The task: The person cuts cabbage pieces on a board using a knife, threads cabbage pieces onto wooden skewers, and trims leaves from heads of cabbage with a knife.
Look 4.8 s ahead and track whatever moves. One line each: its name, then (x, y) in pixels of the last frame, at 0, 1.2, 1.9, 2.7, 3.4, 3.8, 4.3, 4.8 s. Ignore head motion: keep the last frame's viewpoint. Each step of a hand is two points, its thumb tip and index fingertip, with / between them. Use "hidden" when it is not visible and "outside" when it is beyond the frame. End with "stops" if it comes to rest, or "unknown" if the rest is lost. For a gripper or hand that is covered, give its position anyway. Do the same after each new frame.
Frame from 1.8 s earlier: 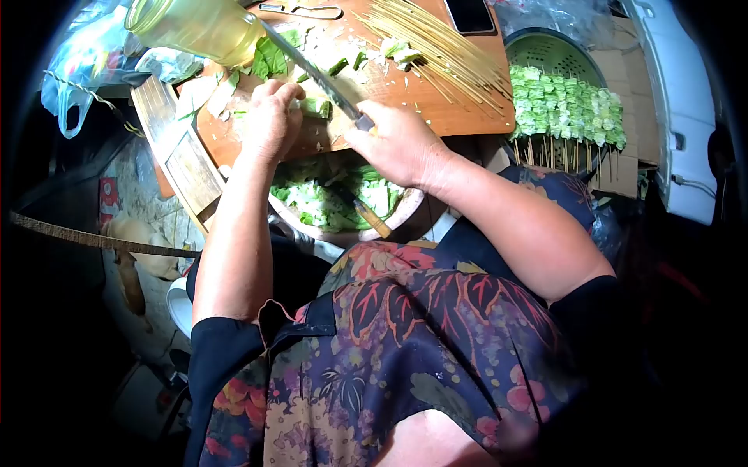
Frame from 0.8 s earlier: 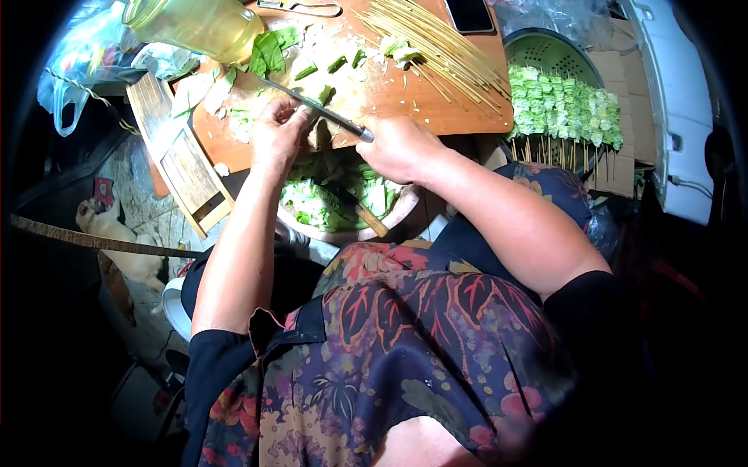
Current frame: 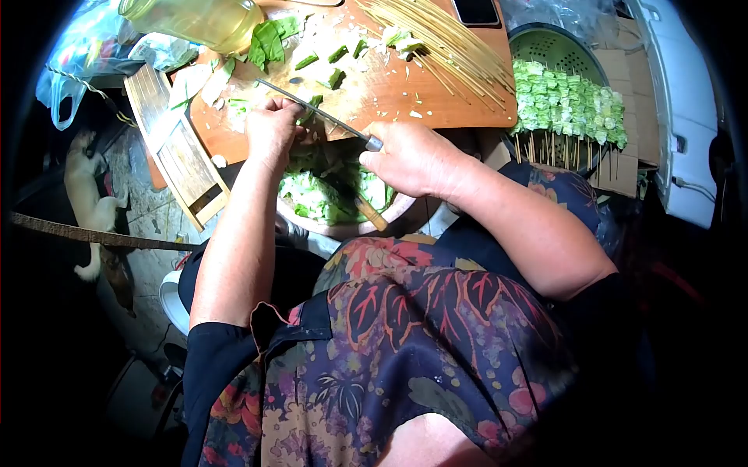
cleaver with wooden handle: (316, 111) (316, 70) (296, 82) (282, 127) (267, 132) (260, 122) (264, 138) (256, 134)
folded stack of cabbage leaves: (302, 112) (291, 78) hidden hidden hidden hidden hidden hidden
folded stack of cabbage leaves: (237, 113) (237, 113) (250, 117) (275, 130) (276, 131) (276, 131) (259, 128) (259, 128)
left hand: (296, 106)/(296, 109) (291, 83)/(287, 69) (232, 122)/(246, 84) (259, 128)/(263, 134) (264, 128)/(271, 135) (263, 130)/(271, 135) (248, 119)/(249, 123) (250, 122)/(249, 125)
right hand: (369, 156)/(373, 140) (353, 123)/(363, 124) (342, 138)/(355, 137) (325, 183)/(334, 171) (311, 184)/(324, 165) (299, 170)/(313, 159) (331, 187)/(334, 170) (323, 163)/(331, 158)

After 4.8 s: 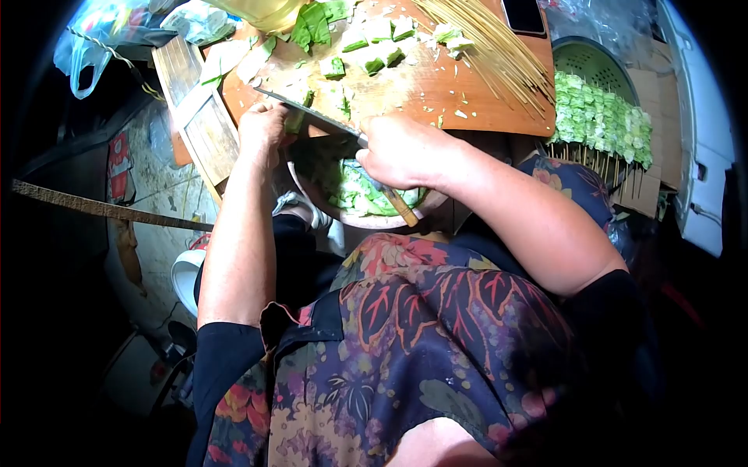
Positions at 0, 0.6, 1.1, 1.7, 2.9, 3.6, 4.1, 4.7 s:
cleaver with wooden handle: (310, 114) (304, 106) (301, 129) (285, 126) (392, 179) stops
wooden skewer with cabbage pieces: (452, 39) (452, 39) (452, 39) (452, 39) (452, 39) (453, 42) (373, 88) (355, 91)
folded stack of cabbage leaves: (297, 111) (290, 122) (291, 117) (285, 113) (313, 40) (295, 31) (264, 40) (267, 32)
left hand: (288, 104)/(287, 107) (282, 114)/(279, 118) (282, 119)/(280, 120) (283, 122)/(280, 123) (316, 60)/(314, 37) (291, 52)/(284, 36) (275, 48)/(273, 39) (271, 42)/(255, 26)
right hand: (370, 153)/(377, 149) (358, 154)/(366, 146) (367, 172)/(370, 161) (341, 160)/(357, 152) (444, 186)/(433, 170) (464, 62)/(474, 64) (421, 126)/(427, 121) (401, 135)/(407, 132)

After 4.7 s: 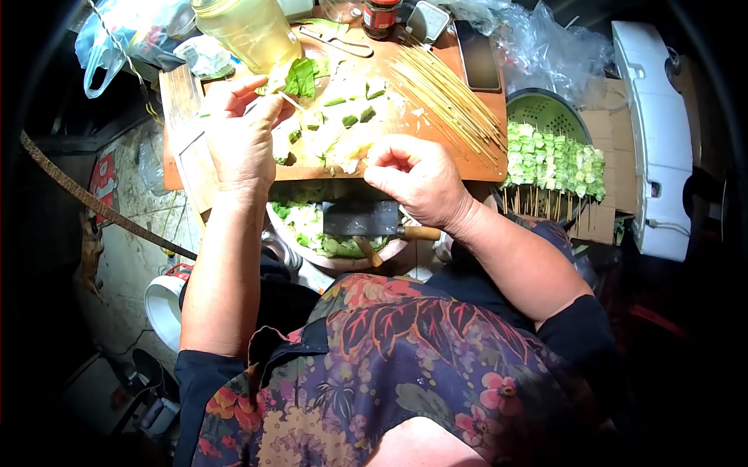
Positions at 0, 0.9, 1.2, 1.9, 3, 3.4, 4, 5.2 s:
wooden skewer with cabbage pieces: (335, 140) (341, 129) (337, 131) (313, 153) (338, 127) (339, 127) (315, 139) (314, 124)
small cut cabbage piece: (283, 152) (278, 150) (281, 148) (264, 107) hidden hidden hidden hidden
small cut cabbage piece: (290, 131) (290, 131) (290, 131) (290, 131) (290, 131) (306, 120) (288, 99) (304, 85)
left hand: (276, 92)/(264, 76) (273, 146)/(264, 137) (282, 151)/(279, 153) (261, 112)/(254, 103) (282, 117)/(279, 109) (291, 132)/(285, 132) (266, 102)/(264, 96) (265, 89)/(274, 74)
right hand: (369, 176)/(374, 174) (375, 156)/(382, 161) (371, 162)/(376, 166) (350, 192)/(356, 193) (368, 157)/(374, 165) (367, 159)/(373, 162) (358, 182)/(362, 180) (360, 171)/(365, 174)

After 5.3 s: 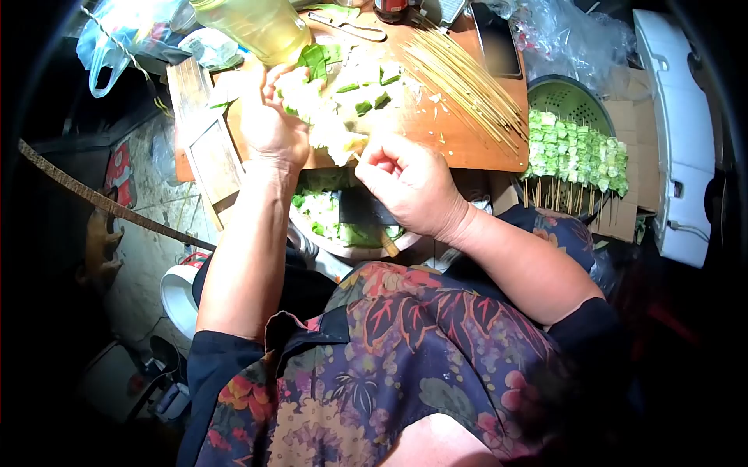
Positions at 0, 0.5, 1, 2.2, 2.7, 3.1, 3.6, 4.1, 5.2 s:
small knife with wooden handle: (385, 239) (385, 239) (385, 239) (385, 239) (385, 239) (385, 239) hidden hidden (385, 288)
wooden skewer with cabbage pieces: (319, 114) (323, 128) (344, 100) (341, 107) (340, 103) (352, 106) (334, 95) (277, 129) (296, 292)
left hand: (262, 73)/(288, 62) (278, 77)/(303, 83) (285, 71)/(315, 76) (291, 65)/(292, 66) (295, 63)/(290, 57) (301, 66)/(311, 59) (315, 105)/(336, 67) (247, 124)/(254, 122) (283, 302)/(277, 285)
right hand: (366, 172)/(371, 174) (362, 177)/(361, 187) (389, 157)/(375, 153) (382, 152)/(381, 168) (380, 151)/(377, 167) (391, 150)/(386, 169) (388, 141)/(372, 168) (394, 207)/(402, 207) (406, 319)/(396, 284)

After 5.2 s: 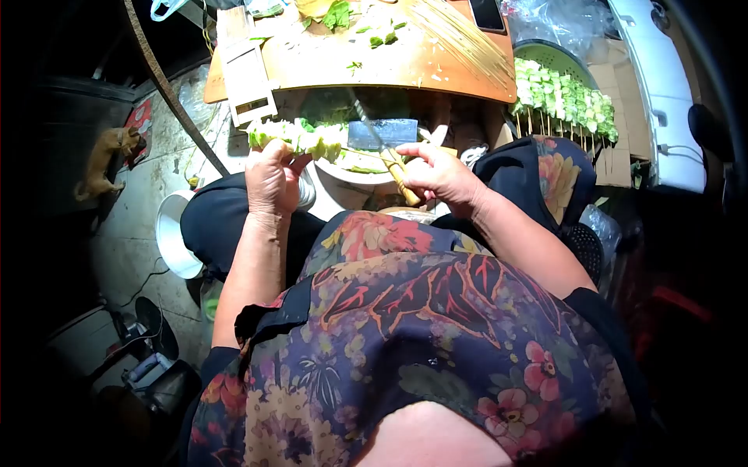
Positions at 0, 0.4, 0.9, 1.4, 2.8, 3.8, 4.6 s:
small knife with wooden handle: (385, 152) (401, 130) (353, 179) (357, 180) (364, 174) (363, 166) (371, 171)
wooden skewer with cabbage pieces: (299, 138) (293, 154) (329, 163) (318, 162) (309, 160) (309, 155) (288, 155)
left hand: (285, 144)/(284, 129) (285, 159)/(279, 145) (336, 171)/(322, 151) (321, 165)/(314, 152) (313, 168)/(302, 145) (319, 162)/(313, 144) (297, 156)/(293, 148)
right hand: (403, 180)/(395, 157) (413, 168)/(415, 168) (383, 210)/(382, 201) (376, 203)/(383, 201) (379, 193)/(385, 202) (380, 196)/(371, 175) (388, 191)/(398, 201)

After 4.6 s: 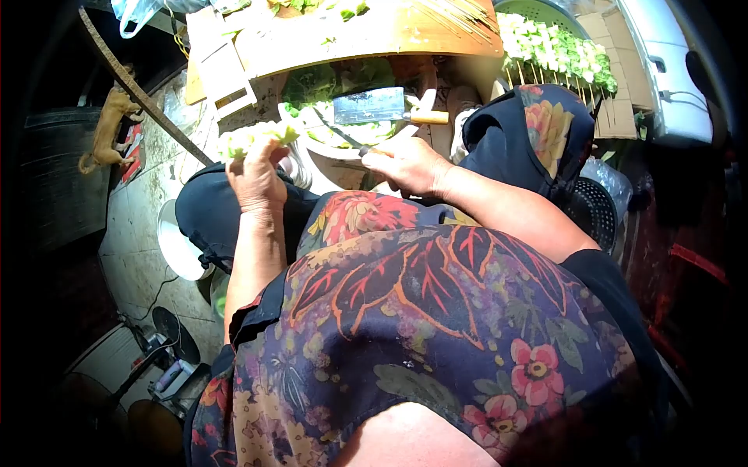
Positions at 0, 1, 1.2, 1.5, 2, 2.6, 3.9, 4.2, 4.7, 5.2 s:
small knife with wooden handle: (354, 145) (363, 129) (364, 127) stops
wooden skewer with cabbage pieces: (259, 138) (301, 103) (331, 61) outside (510, 29) (495, 29) stops
left hand: (268, 137)/(264, 130) (300, 96)/(301, 88) (328, 55)/(335, 41) (336, 28)/(338, 25) (299, 6)/(304, 6) outside outside outside outside (336, 0)/(327, 4)
right hand: (366, 159)/(380, 170) (363, 140)/(357, 134) (401, 115)/(394, 109) (560, 41)/(559, 44) (516, 60)/(518, 67) (501, 57)/(502, 62) (499, 58)/(497, 64) (498, 63)/(498, 70) (506, 48)/(506, 49) (440, 9)/(441, 12)

